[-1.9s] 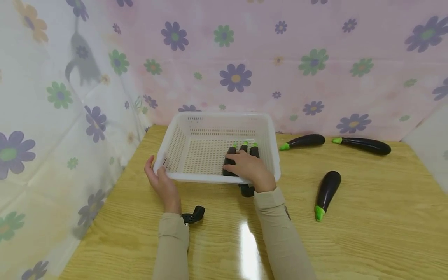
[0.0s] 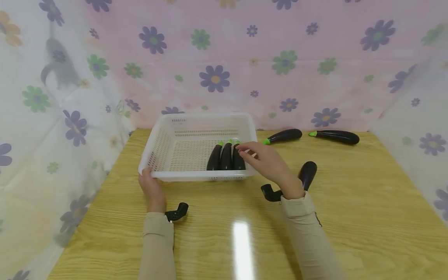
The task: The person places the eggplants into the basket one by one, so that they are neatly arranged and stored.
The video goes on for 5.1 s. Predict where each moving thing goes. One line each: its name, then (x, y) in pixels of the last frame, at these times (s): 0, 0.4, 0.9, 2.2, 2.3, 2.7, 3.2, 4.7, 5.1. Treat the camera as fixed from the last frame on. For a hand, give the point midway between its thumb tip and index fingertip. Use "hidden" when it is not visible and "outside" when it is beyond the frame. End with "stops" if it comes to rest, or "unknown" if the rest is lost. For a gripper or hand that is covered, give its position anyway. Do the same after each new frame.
purple eggplant with green stem: (306, 177) (306, 177) (306, 177) (306, 177) (304, 181) (301, 181) (290, 168) (298, 136) (294, 136)
right hand: (243, 151) (262, 148) (276, 146) (307, 159) (306, 162) (310, 172) (302, 171) (306, 142) (301, 142)

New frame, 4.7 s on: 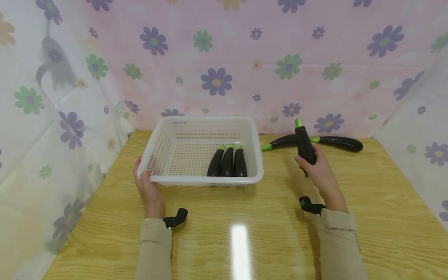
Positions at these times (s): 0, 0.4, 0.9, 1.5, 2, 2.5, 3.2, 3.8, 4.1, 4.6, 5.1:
purple eggplant with green stem: (305, 145) (301, 144) (307, 143) (294, 144) (288, 147) (285, 146) (281, 145) (281, 145) (283, 144) (282, 145) (273, 145)
right hand: (310, 148) (305, 149) (315, 144) (303, 140) (300, 142) (296, 140) (284, 143) (284, 143) (286, 143) (285, 143) (276, 144)

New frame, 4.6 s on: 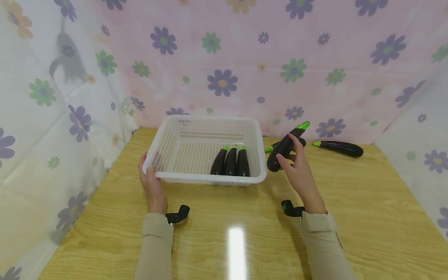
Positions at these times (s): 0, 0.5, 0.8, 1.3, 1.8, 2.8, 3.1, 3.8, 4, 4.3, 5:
purple eggplant with green stem: (286, 146) (277, 146) (267, 148) (257, 142) (259, 137) (231, 132) (221, 136) (199, 147) (200, 148) (201, 149) (203, 152)
right hand: (288, 144) (280, 144) (268, 147) (261, 141) (267, 133) (239, 128) (225, 132) (199, 148) (199, 150) (200, 152) (202, 156)

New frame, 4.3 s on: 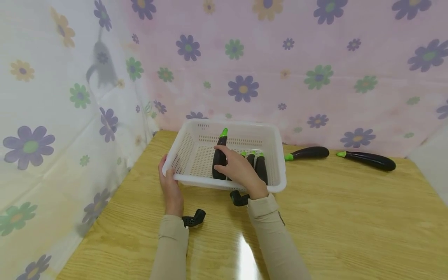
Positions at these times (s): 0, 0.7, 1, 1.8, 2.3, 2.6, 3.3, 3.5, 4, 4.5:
purple eggplant with green stem: (221, 155) (223, 158) (222, 158) (225, 164) (230, 166) stops
right hand: (218, 156) (220, 160) (219, 163) (223, 167) (223, 163) (220, 159) (229, 163) (236, 161) (272, 145) (299, 140)

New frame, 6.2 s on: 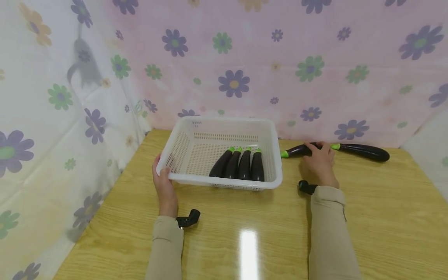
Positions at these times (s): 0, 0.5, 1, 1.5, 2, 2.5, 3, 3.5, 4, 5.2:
purple eggplant with green stem: (302, 149) (302, 154) (300, 147) (299, 137) (303, 125) (277, 126) (267, 127) (253, 132) (244, 137) (225, 146)
right hand: (311, 148) (309, 153) (307, 151) (302, 139) (308, 124) (283, 124) (274, 124) (262, 126) (247, 134) (222, 151)

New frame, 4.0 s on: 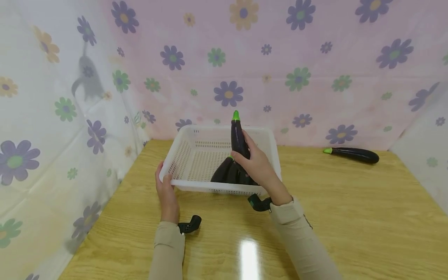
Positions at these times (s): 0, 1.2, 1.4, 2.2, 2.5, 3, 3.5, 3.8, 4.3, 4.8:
purple eggplant with green stem: (239, 142) (222, 151) (220, 152) (216, 152) (212, 157) (210, 160) (211, 163) (210, 164) (205, 166) (194, 166)
right hand: (242, 139) (218, 156) (215, 154) (213, 154) (209, 160) (206, 165) (207, 169) (206, 170) (206, 174) (207, 169)

